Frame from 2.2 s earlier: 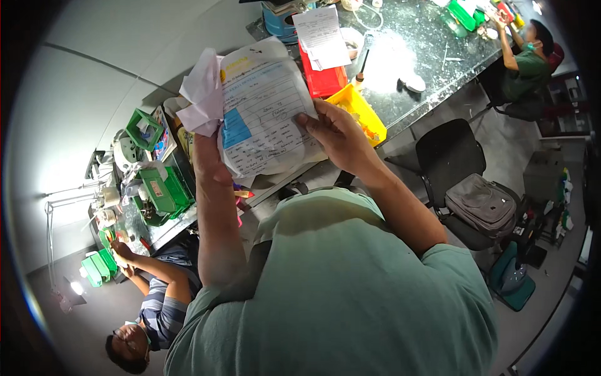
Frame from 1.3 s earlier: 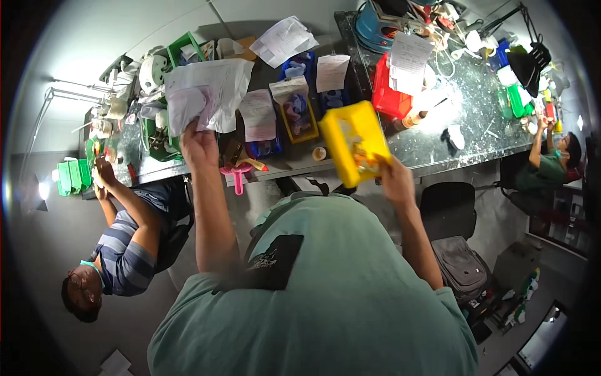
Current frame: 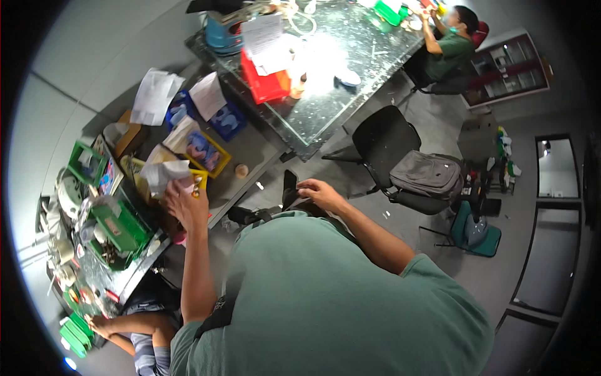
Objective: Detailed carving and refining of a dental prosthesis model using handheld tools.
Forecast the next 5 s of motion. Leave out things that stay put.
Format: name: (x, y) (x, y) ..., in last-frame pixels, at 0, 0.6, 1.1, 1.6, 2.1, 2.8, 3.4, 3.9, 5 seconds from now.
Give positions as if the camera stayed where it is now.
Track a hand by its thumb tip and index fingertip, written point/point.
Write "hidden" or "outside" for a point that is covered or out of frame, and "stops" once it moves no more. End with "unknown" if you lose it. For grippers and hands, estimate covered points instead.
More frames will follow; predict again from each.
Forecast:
blue upper dental model: (347, 78) (347, 78) (347, 78) (334, 86) (345, 77) (329, 75) (337, 46) (339, 42) (364, 42)
metal scalpel: (380, 55) (380, 55) (380, 55) (379, 60) (373, 43) (361, 17) (346, 20) (352, 26) (376, 32)
left hand: (201, 186)/(180, 181) (319, 140)/(314, 120) (341, 92)/(339, 76) (338, 103)/(327, 89) (340, 89)/(334, 78) (324, 88)/(316, 68) (328, 50)/(329, 41) (333, 40)/(326, 36) (362, 44)/(356, 33)
right hand: (301, 191)/(298, 186) (407, 170)/(408, 169) (408, 135)/(406, 133) (386, 64)/(382, 59) (376, 56)/(372, 51) (370, 26)/(360, 23) (353, 18)/(350, 18) (356, 24)/(351, 21) (372, 33)/(368, 27)

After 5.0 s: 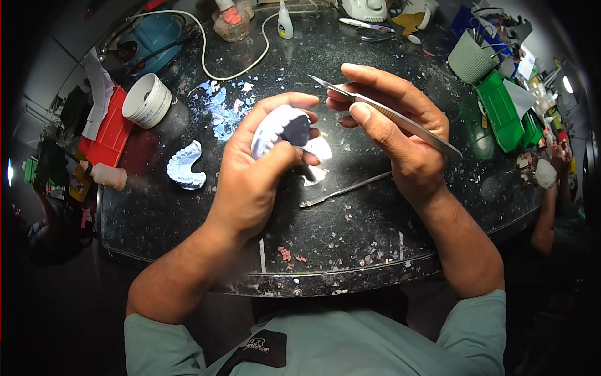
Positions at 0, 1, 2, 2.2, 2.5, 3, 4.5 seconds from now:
blue upper dental model: (281, 133) (285, 145) (290, 131) (289, 129) (294, 129) (286, 131) (284, 146)
metal scalpel: (385, 115) (358, 204) (389, 178) (388, 176) (390, 175) (394, 183) (366, 210)
left hand: (294, 140)/(308, 98) (297, 153)/(302, 113) (245, 100)/(318, 109) (251, 103)/(316, 106) (253, 102)/(314, 99) (310, 144)/(311, 99) (325, 158)/(318, 100)
right hand: (357, 112)/(349, 80) (326, 194)/(326, 167) (364, 148)/(358, 134) (364, 145)/(358, 132) (361, 145)/(358, 131) (366, 150)/(360, 138) (327, 198)/(334, 176)

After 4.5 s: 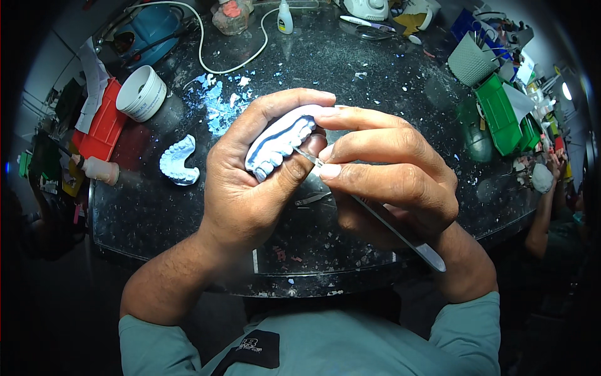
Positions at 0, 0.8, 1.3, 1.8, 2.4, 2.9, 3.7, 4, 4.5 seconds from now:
blue upper dental model: (282, 141) (279, 145) (279, 145) (279, 145) (281, 148) (279, 138) (290, 136) (273, 151) (274, 160)
metal scalpel: (370, 209) (371, 213) (367, 213) (368, 213) (370, 216) (381, 193) (399, 174) (402, 182) (393, 177)
left hand: (325, 154)/(318, 95) (325, 156)/(314, 94) (328, 162)/(310, 91) (320, 153)/(312, 93) (319, 152)/(317, 96) (304, 132)/(318, 96) (245, 98)/(329, 106) (243, 90)/(332, 144) (239, 87)/(327, 175)
right hand: (325, 196)/(333, 172) (319, 194)/(330, 178) (323, 180)/(328, 177) (325, 180)/(329, 178) (324, 194)/(330, 180) (349, 156)/(352, 147) (364, 140)/(361, 125) (365, 146)/(362, 133) (364, 148)/(361, 134)

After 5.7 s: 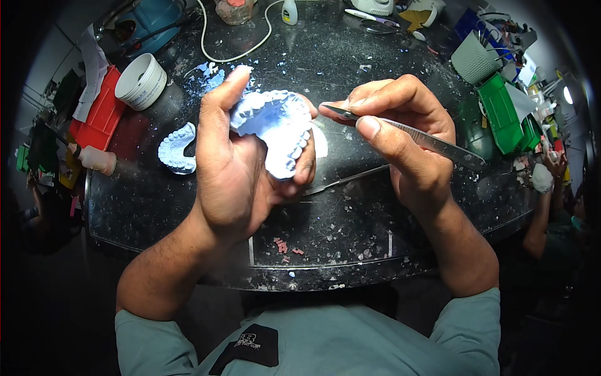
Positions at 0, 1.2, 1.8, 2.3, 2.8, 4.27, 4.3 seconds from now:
blue upper dental model: (273, 127) (264, 136) (266, 135) (268, 136) (269, 138) (314, 130) (314, 130)
metal scalpel: (402, 132) (376, 184) (373, 189) (373, 193) (373, 195) (399, 128) (402, 127)
left hand: (227, 76)/(320, 108) (156, 90)/(259, 93) (198, 74)/(275, 111) (215, 78)/(284, 118) (213, 76)/(286, 115) (307, 105)/(293, 68) (281, 91)/(266, 58)
right hand: (369, 129)/(363, 113) (333, 168)/(333, 154) (326, 164)/(336, 162) (326, 160)/(335, 160) (326, 164)/(334, 163) (361, 102)/(364, 93) (363, 99)/(367, 91)

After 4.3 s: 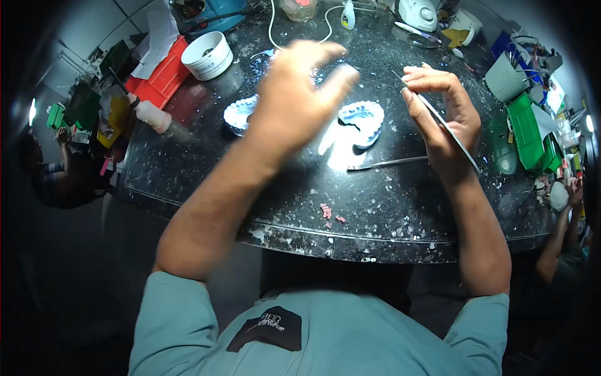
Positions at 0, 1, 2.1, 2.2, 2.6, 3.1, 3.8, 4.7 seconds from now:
blue lower dental model: (240, 116) (327, 123) (328, 131) stops
metal scalpel: (437, 120) (413, 144) (368, 179) (368, 180) (372, 180) (374, 186) (374, 193) (372, 193)
left hand: (342, 80)/(331, 52) (328, 134)/(344, 105) (320, 146)/(343, 121) (318, 145)/(340, 121) (321, 142)/(341, 120) (327, 145)/(347, 124) (338, 144)/(352, 122) (332, 142)/(349, 121)
right hand: (408, 95)/(411, 88) (388, 126)/(390, 107) (349, 175)/(354, 154) (350, 177)/(353, 155) (352, 176)/(350, 154) (350, 180)/(348, 152) (342, 184)/(351, 155) (347, 184)/(349, 156)

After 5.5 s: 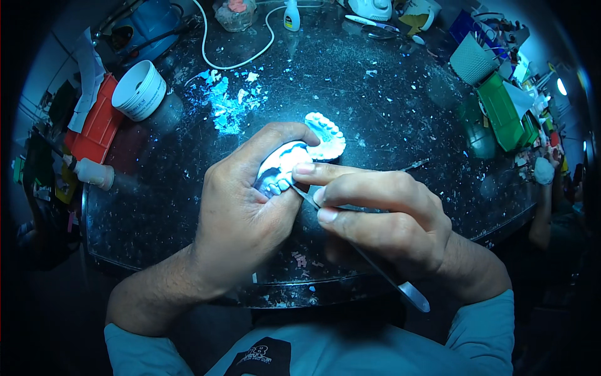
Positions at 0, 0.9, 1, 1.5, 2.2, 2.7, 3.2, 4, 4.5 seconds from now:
blue lower dental model: (283, 169) (282, 166) (282, 166) (282, 167) (292, 150) (293, 170) (291, 176) (291, 180) (286, 179)
metal scalpel: (358, 245) (352, 237) (353, 237) (362, 238) (372, 226) (372, 235) (375, 240) (374, 246) (372, 244)
left hand: (297, 179)/(316, 144) (280, 179)/(302, 137) (277, 180)/(300, 138) (282, 180)/(301, 138) (318, 181)/(308, 101) (317, 217)/(316, 123) (314, 228)/(318, 132) (309, 232)/(320, 141) (304, 224)/(313, 137)
right hand: (326, 235)/(331, 213) (322, 227)/(313, 206) (323, 224)/(315, 206) (326, 222)/(326, 207) (330, 214)/(341, 193) (333, 224)/(343, 207) (336, 230)/(345, 214) (337, 235)/(347, 223) (338, 233)/(340, 222)

